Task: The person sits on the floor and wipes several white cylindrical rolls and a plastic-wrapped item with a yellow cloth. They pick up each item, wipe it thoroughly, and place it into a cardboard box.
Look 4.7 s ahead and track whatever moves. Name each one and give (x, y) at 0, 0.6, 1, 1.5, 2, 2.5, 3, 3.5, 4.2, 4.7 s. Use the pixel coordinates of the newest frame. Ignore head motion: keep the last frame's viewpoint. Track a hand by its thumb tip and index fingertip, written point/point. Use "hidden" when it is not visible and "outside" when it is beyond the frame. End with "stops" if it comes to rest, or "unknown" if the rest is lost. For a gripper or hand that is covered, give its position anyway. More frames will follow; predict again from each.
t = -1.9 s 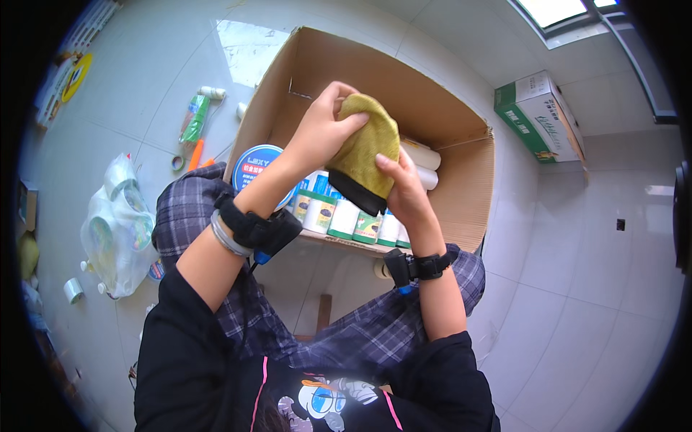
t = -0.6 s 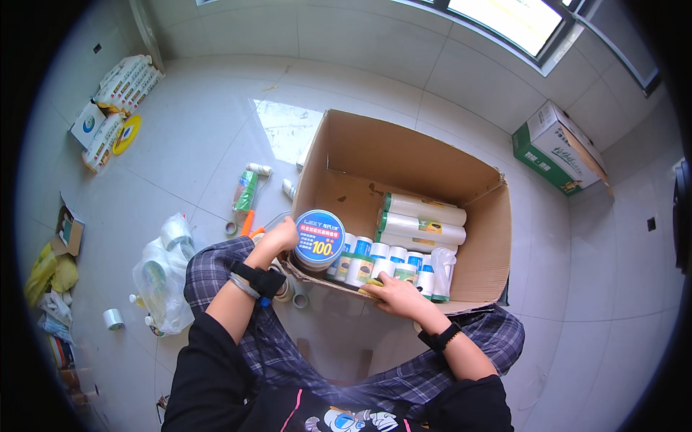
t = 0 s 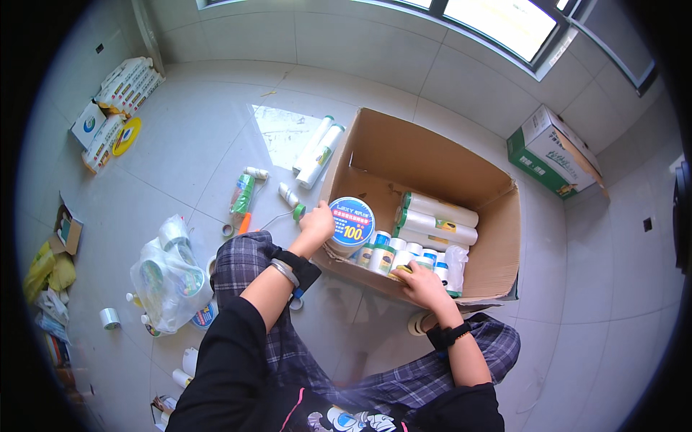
yellow cloth with black edge: (402, 271) (395, 263) (394, 263) (380, 260) (390, 264) (393, 269) (389, 263) (389, 258) (381, 248) hidden
large open cardboard box: (422, 211) (422, 213) (418, 212) (397, 204) (390, 207) (388, 214) (388, 213) (393, 215) (420, 207) (425, 214)
long white roll with green end: (320, 156) (320, 156) (320, 156) (320, 156) (320, 156) (320, 167) (317, 194) (296, 208) (272, 209) (271, 260)
left hand: (324, 217)/(320, 209) (319, 210)/(319, 201) (325, 211)/(324, 201) (297, 182)/(295, 185) (302, 186)/(292, 175) (322, 181)/(301, 158) (308, 224)/(296, 197) (280, 241)/(274, 214) (249, 237)/(258, 243) (234, 279)/(249, 278)
right hand: (405, 288)/(394, 273) (400, 279)/(389, 263) (396, 277)/(391, 261) (380, 273)/(377, 261) (391, 283)/(379, 264) (400, 285)/(376, 268) (396, 281)/(379, 265) (391, 274)/(379, 259) (377, 265)/(375, 258) (367, 267)/(366, 260)

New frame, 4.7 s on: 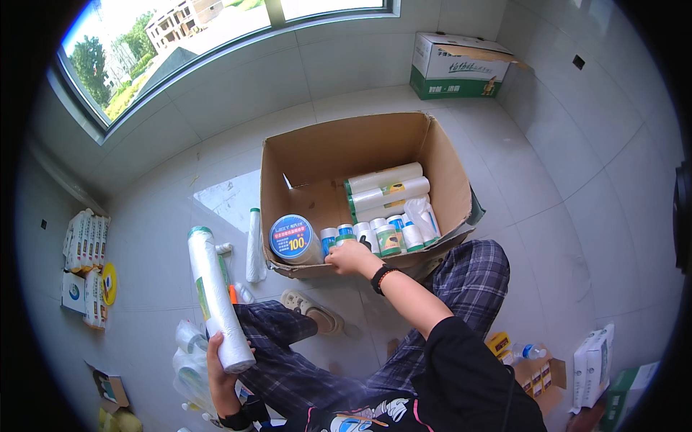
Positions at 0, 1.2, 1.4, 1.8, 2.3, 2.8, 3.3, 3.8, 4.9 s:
yellow cloth with black edge: hidden (344, 271) (345, 272) (371, 267) (348, 261) (378, 181) (382, 173) (383, 202) (386, 200)
long white roll with green end: (216, 297) (255, 205) (259, 204) (279, 176) (273, 175) (309, 155) (339, 136) (366, 167) (373, 169)
left hand: (213, 332)/(233, 328) (265, 200)/(281, 203) (266, 199)/(281, 203) (281, 176)/(293, 190) (284, 175)/(292, 189) (313, 160)/(325, 179) (354, 170)/(348, 169) (303, 185)/(295, 184) (268, 244)/(263, 249)
right hand: (337, 269)/(334, 263) (349, 282)/(348, 278) (350, 284)/(349, 281) (353, 292)/(349, 289) (349, 283)/(344, 264) (380, 171)/(373, 154) (391, 147)/(375, 154) (378, 157)/(371, 166) (386, 153)/(378, 163)

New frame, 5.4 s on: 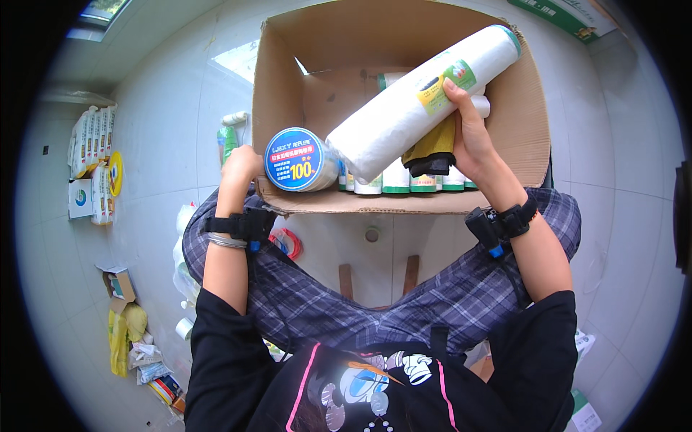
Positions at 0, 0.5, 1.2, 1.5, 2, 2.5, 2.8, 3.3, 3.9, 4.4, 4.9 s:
yellow cloth with black edge: (432, 145) (444, 143) (472, 80) (460, 61) (432, 56) (463, 63) (452, 66) (438, 82) (507, 51) (459, 55) (454, 65)
large open cardboard box: (398, 108) (388, 94) stops
long white roll with green end: (429, 100) (432, 77) (391, 75) (432, 92) (418, 80) (428, 89) (426, 90) (427, 94) (437, 101) (437, 92) (433, 96)
left hand: (256, 157)/(251, 161) (414, 132)/(401, 97) (398, 110)/(378, 92) (434, 136)/(409, 105) (424, 123)/(397, 100) (432, 138)/(403, 108) (427, 137)/(397, 110) (426, 138)/(396, 87) (419, 150)/(409, 89) (411, 143)/(400, 80) (415, 145)/(398, 87)
right hand: (451, 81)/(425, 83) (413, 99)/(426, 78) (482, 58)/(489, 44) (449, 89)/(460, 42) (436, 91)/(444, 48) (468, 60)/(468, 41) (455, 65)/(460, 34) (427, 92)/(425, 55) (506, 56)/(505, 20) (469, 73)/(454, 36) (463, 79)/(451, 43)

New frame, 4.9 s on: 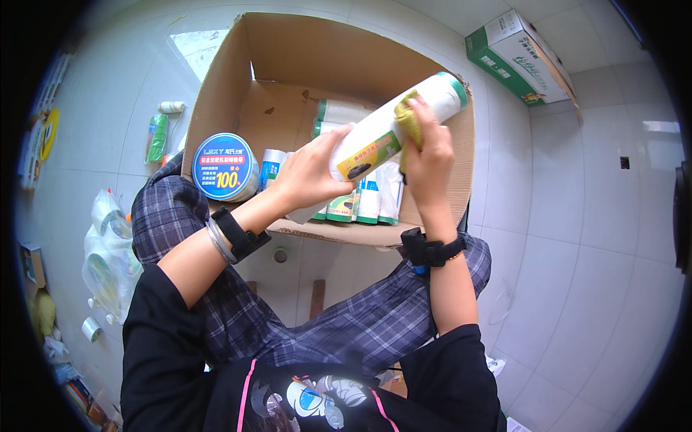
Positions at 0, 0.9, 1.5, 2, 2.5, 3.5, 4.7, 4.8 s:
yellow cloth with black edge: (408, 121) (362, 141) (380, 131) (486, 124) (493, 128) (330, 174) (487, 124) (489, 125)
long white roll with green end: (378, 143) (348, 132) (358, 123) (391, 159) (391, 161) (356, 91) (390, 159) (390, 159)
left hand: (350, 182)/(349, 127) (335, 126)/(337, 106) (351, 124)/(348, 112) (374, 184)/(375, 143) (367, 187)/(377, 148) (326, 96)/(346, 99) (360, 178)/(370, 153) (361, 180)/(370, 155)
right hand: (410, 134)/(413, 102) (361, 146)/(361, 118) (383, 139)/(383, 108) (491, 121)/(501, 113) (502, 126)/(501, 118) (347, 181)/(330, 166) (484, 124)/(495, 114) (486, 125)/(496, 115)

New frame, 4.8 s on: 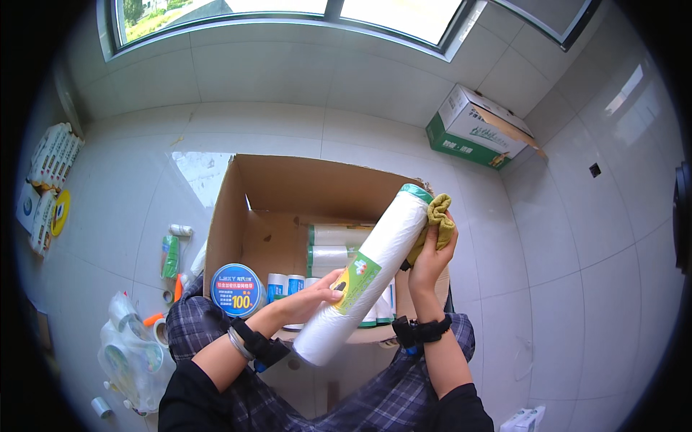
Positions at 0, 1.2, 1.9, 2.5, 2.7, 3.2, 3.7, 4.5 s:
yellow cloth with black edge: (436, 222) (303, 311) (359, 259) (423, 221) (383, 238) (341, 267) (348, 272) (349, 269)
long white roll with green end: (363, 273) (292, 214) (340, 256) (359, 288) (345, 266) (276, 223) (279, 239) (271, 237)
left hand: (341, 294)/(350, 272) (262, 218)/(304, 220) (322, 267)/(338, 259) (347, 329)/(359, 296) (331, 304)/(347, 276) (248, 208)/(289, 198) (251, 210)/(271, 220) (236, 212)/(260, 214)
right hand: (432, 224)/(441, 212) (312, 322)/(298, 312) (362, 265)/(361, 250) (415, 228)/(426, 209) (381, 248)/(388, 224) (347, 281)/(340, 257) (353, 272)/(348, 262) (356, 269)/(346, 258)

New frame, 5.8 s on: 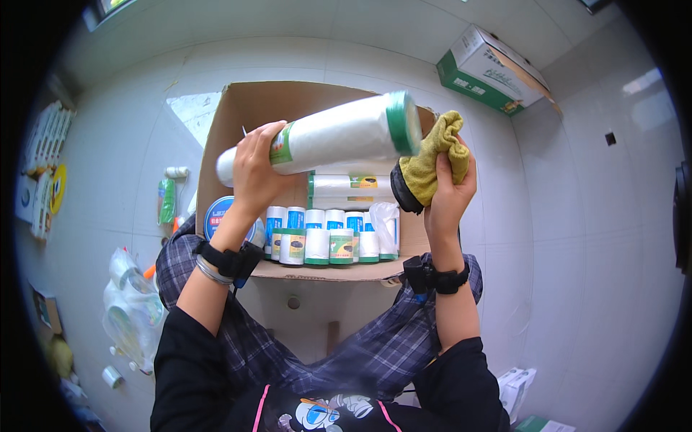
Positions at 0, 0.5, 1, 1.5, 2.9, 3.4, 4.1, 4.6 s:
yellow cloth with black edge: (432, 162) (411, 162) (421, 160) (413, 172) (361, 188) (335, 209) (242, 137) (245, 151)
long white roll with green end: (319, 138) (312, 152) (314, 147) (302, 133) (361, 138) (328, 167) (396, 173) (364, 143)
left hand: (300, 162)/(286, 124) (287, 171)/(293, 131) (286, 165)/(290, 125) (285, 164)/(270, 119) (337, 202)/(321, 181) (337, 212)/(328, 196) (232, 154)/(226, 141) (233, 168)/(229, 155)
right hand: (441, 153)/(448, 137) (408, 164)/(413, 140) (422, 158)/(430, 137) (419, 159)/(427, 135) (400, 151)/(366, 146) (352, 170)/(344, 164) (414, 168)/(409, 171) (387, 138)/(381, 143)

